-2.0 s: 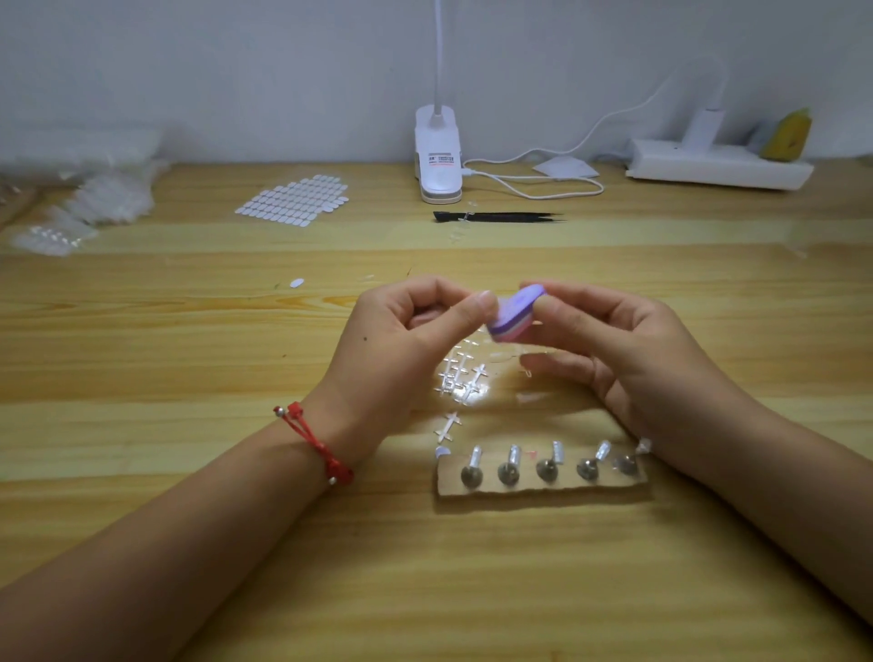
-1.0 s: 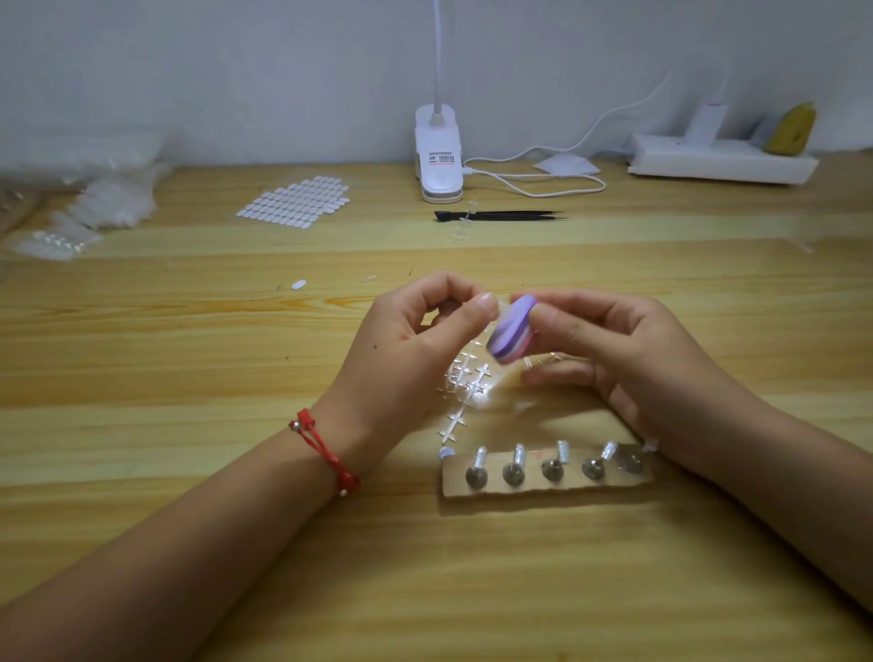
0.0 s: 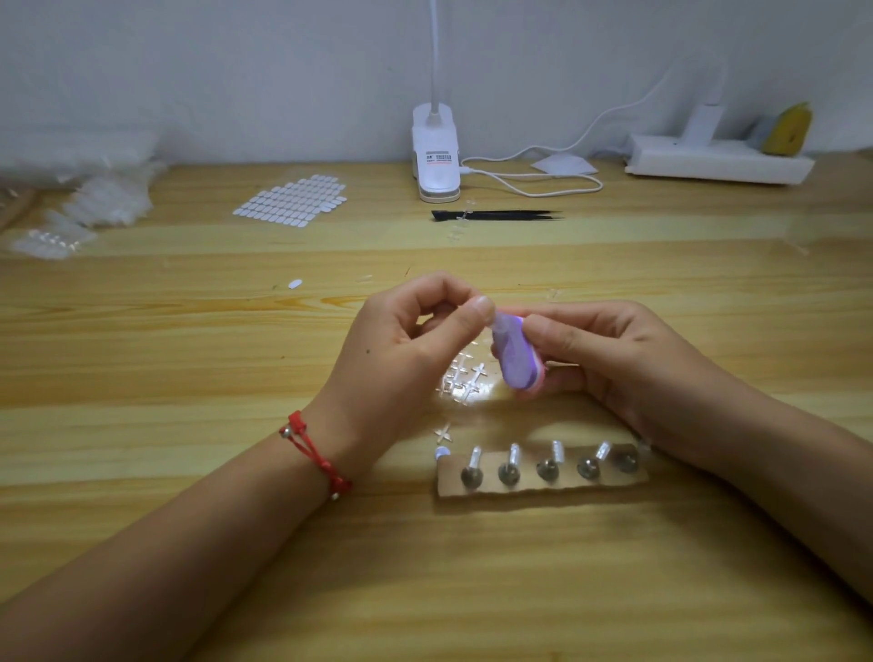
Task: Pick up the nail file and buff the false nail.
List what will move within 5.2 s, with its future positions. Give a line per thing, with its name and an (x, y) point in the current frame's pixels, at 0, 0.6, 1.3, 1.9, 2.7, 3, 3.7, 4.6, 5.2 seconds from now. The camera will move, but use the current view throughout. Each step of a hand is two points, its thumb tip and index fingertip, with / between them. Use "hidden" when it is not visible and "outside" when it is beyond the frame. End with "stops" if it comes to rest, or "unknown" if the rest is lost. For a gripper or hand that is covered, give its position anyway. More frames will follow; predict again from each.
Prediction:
purple and pink nail buffer: (517, 352) (508, 356) (513, 339) (515, 316) (496, 342) (502, 332) (506, 322) (505, 323) (514, 314)
left hand: (490, 301)/(494, 326) (484, 292)/(491, 318) (490, 289)/(493, 315) (498, 301)/(504, 303) (484, 303)/(486, 322) (481, 300)/(482, 325) (482, 294)/(491, 308) stops
right hand: (525, 322)/(481, 312) (519, 325)/(475, 312) (530, 317)/(493, 307) (547, 314)/(510, 293) (528, 321)/(492, 301) (533, 321)/(495, 304) (537, 313)/(504, 292) (537, 314)/(503, 293) (546, 306)/(511, 293)

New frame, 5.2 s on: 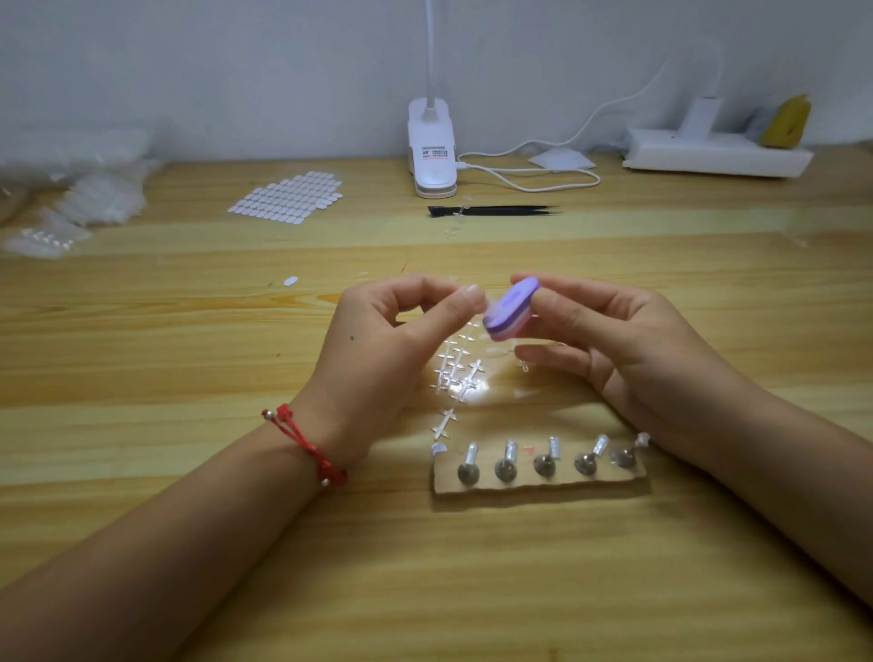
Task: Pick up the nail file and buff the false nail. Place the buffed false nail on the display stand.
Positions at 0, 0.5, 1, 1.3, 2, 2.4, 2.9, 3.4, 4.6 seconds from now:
purple and pink nail buffer: (510, 308) (517, 301) (571, 313) (582, 318) (584, 333) (603, 311) (599, 315) (601, 340) (596, 319)
clear false nail: (490, 302) (488, 301) (497, 266) (527, 296) (520, 309) (562, 272) (556, 276) (550, 283) (534, 337)
left hand: (479, 287)/(486, 302) (477, 283)/(484, 305) (489, 260)/(498, 267) (524, 287)/(536, 298) (524, 314)/(521, 325) (510, 380)/(514, 349) (522, 369)/(525, 362) (558, 285)/(555, 278) (547, 356)/(535, 307)
right hand: (541, 301)/(507, 288) (548, 295)/(512, 280) (570, 301)/(544, 287) (523, 339)/(529, 333) (539, 317)/(517, 314) (569, 278)/(554, 276) (562, 282)/(546, 278) (553, 287)/(538, 311) (537, 351)/(551, 324)

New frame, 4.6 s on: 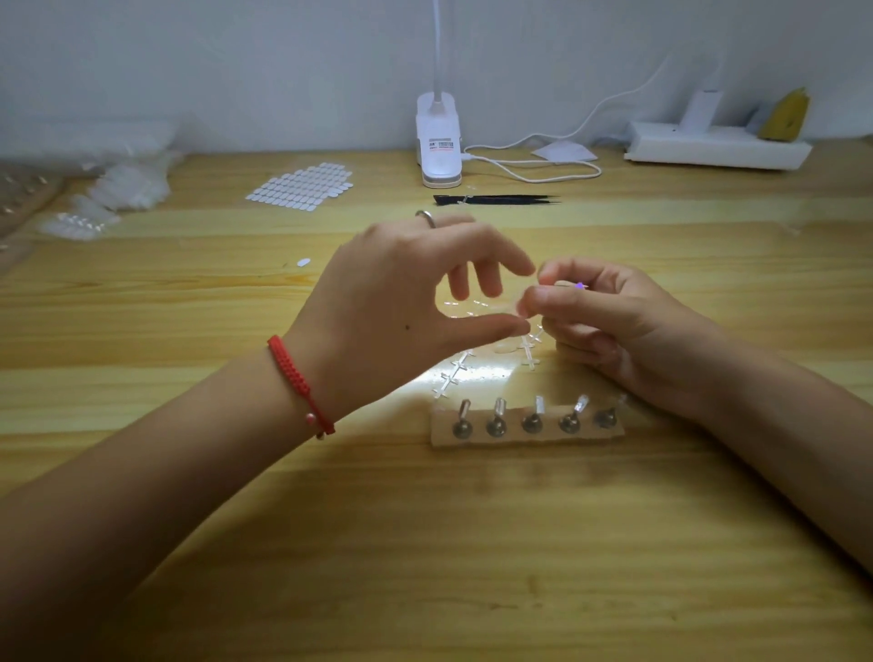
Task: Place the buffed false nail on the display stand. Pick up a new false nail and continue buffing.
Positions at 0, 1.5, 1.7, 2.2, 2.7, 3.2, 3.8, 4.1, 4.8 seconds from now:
purple and pink nail buffer: (578, 288) (571, 290) (571, 290) (594, 290) (617, 290) (607, 283) (579, 294) (585, 289) (580, 294)
clear false nail: (524, 307) (464, 410) stops
clear false nail: hidden hidden hidden hidden hidden hidden hidden (497, 284) (508, 298)
clear plastic strip of false nails: (527, 345) (527, 345) (527, 345) (527, 345) (527, 345) (526, 342) (513, 289) (505, 266) (514, 269)
left hand: (534, 322)/(525, 279) (476, 451)/(484, 401) (478, 447)/(482, 404) (477, 378)/(479, 285) (519, 358)/(512, 309) (546, 376)/(516, 318) (532, 303)/(518, 225) (499, 277)/(487, 274) (503, 297)/(510, 312)
right hand: (525, 317)/(539, 294) (531, 301)/(539, 284) (528, 302)/(539, 285) (547, 276)/(554, 265) (565, 257)/(577, 252) (568, 253)/(577, 245) (523, 296)/(511, 305) (528, 282)/(510, 291) (529, 295)/(514, 318)

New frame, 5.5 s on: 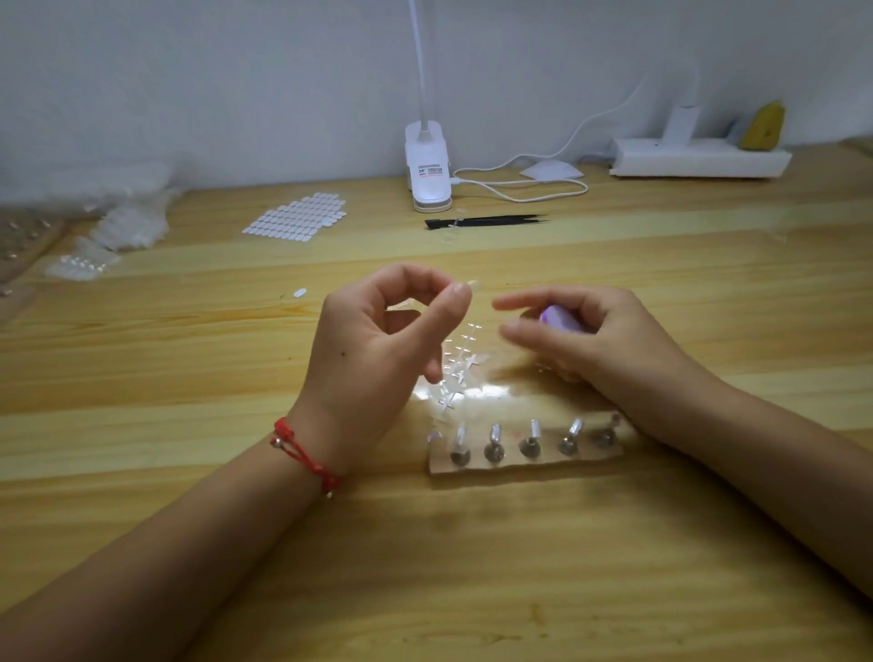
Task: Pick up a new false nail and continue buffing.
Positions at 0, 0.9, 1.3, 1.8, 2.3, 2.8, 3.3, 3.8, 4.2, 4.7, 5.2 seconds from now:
purple and pink nail buffer: (561, 321) (500, 332) (489, 331) (491, 329) (490, 336) (490, 335) (497, 327) (494, 335) (495, 335) (498, 324) (499, 311)
clear false nail: (472, 285) (487, 311) (480, 305) (481, 302) (485, 305) (487, 307) stops
left hand: (471, 285)/(464, 299) (482, 309)/(493, 320) (480, 297)/(482, 315) (478, 296)/(483, 309) (481, 302)/(491, 323) (488, 301)/(491, 330) (482, 297)/(490, 322) (486, 295)/(490, 323) (483, 295)/(480, 325) (486, 297)/(488, 327) (483, 301)/(477, 333)
right hand: (496, 324)/(489, 308) (516, 343)/(482, 289) (506, 344)/(473, 300) (508, 332)/(474, 289) (509, 338)/(477, 303) (507, 342)/(482, 308) (511, 343)/(494, 308) (514, 345)/(493, 309) (511, 351)/(494, 313) (511, 329)/(499, 298) (510, 320)/(501, 284)

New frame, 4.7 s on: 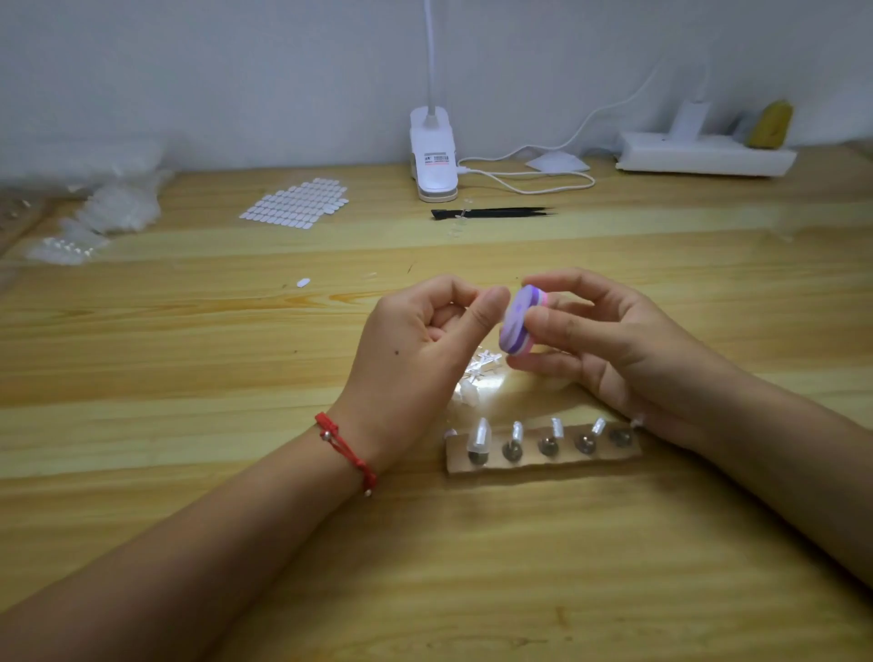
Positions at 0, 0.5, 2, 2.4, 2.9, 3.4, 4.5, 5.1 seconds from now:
purple and pink nail buffer: (520, 319) (521, 306) (520, 302) (500, 336) (510, 319) (503, 330) (501, 342) (500, 339)
clear false nail: (510, 296) (514, 299) (499, 299) (492, 294) (501, 299) (495, 295) stops
left hand: (509, 292)/(507, 322) (505, 296)/(496, 328) (497, 290)/(502, 306) (495, 281)/(490, 315) (502, 289)/(501, 320) (499, 284)/(494, 316) (489, 281)/(486, 317) (490, 282)/(487, 315)
right hand: (534, 325)/(521, 293) (533, 315)/(524, 278) (545, 332)/(523, 267) (527, 363)/(485, 300) (537, 342)/(497, 287) (529, 349)/(485, 299) (517, 363)/(482, 306) (528, 348)/(482, 302)

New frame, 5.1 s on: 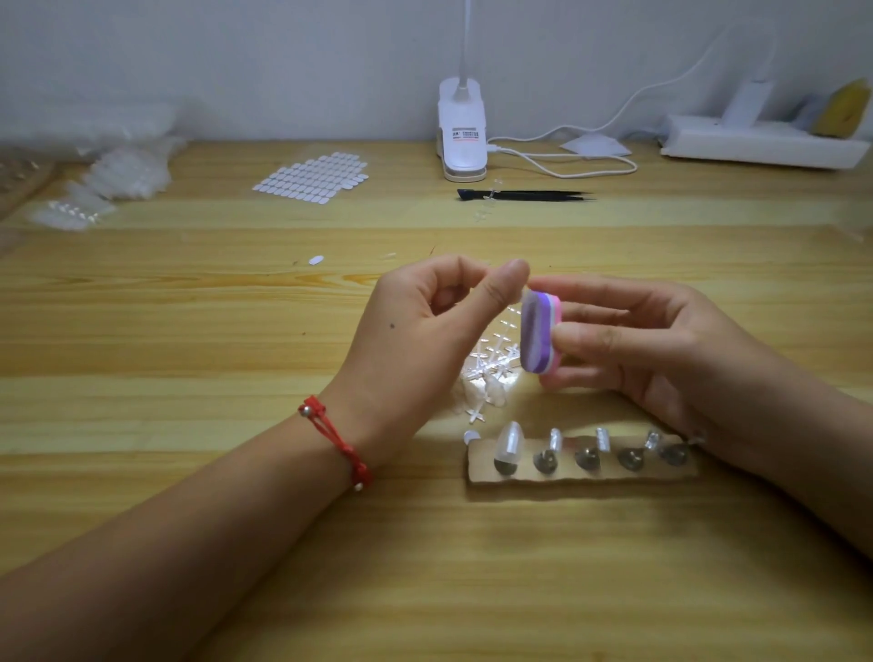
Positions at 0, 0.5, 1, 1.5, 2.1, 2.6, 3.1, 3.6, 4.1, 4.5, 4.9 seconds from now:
purple and pink nail buffer: (539, 332) (544, 319) (543, 320) (547, 315) (600, 304) (614, 302) (560, 310) (558, 314) (551, 322) (553, 328) (552, 317)
clear false nail: (528, 277) (539, 285) (538, 285) (538, 286) (545, 301) (551, 295) (547, 292) (529, 288) (532, 297) (538, 300) (544, 303)
left hand: (529, 265)/(524, 304) (540, 275)/(531, 316) (536, 272)/(533, 314) (535, 277)/(527, 320) (551, 276)/(558, 311) (559, 293)/(554, 298) (558, 290)/(557, 298) (521, 282)/(517, 305) (531, 293)/(521, 319) (531, 294)/(526, 317) (537, 294)/(528, 323)
right hand: (573, 344)/(519, 288) (580, 333)/(525, 284) (575, 335)/(524, 288) (577, 328)/(531, 283) (553, 317)/(542, 322) (628, 274)/(553, 277) (581, 299)/(536, 276) (583, 300)/(534, 282) (575, 309)/(532, 284) (573, 307)/(529, 281) (579, 309)/(542, 286)

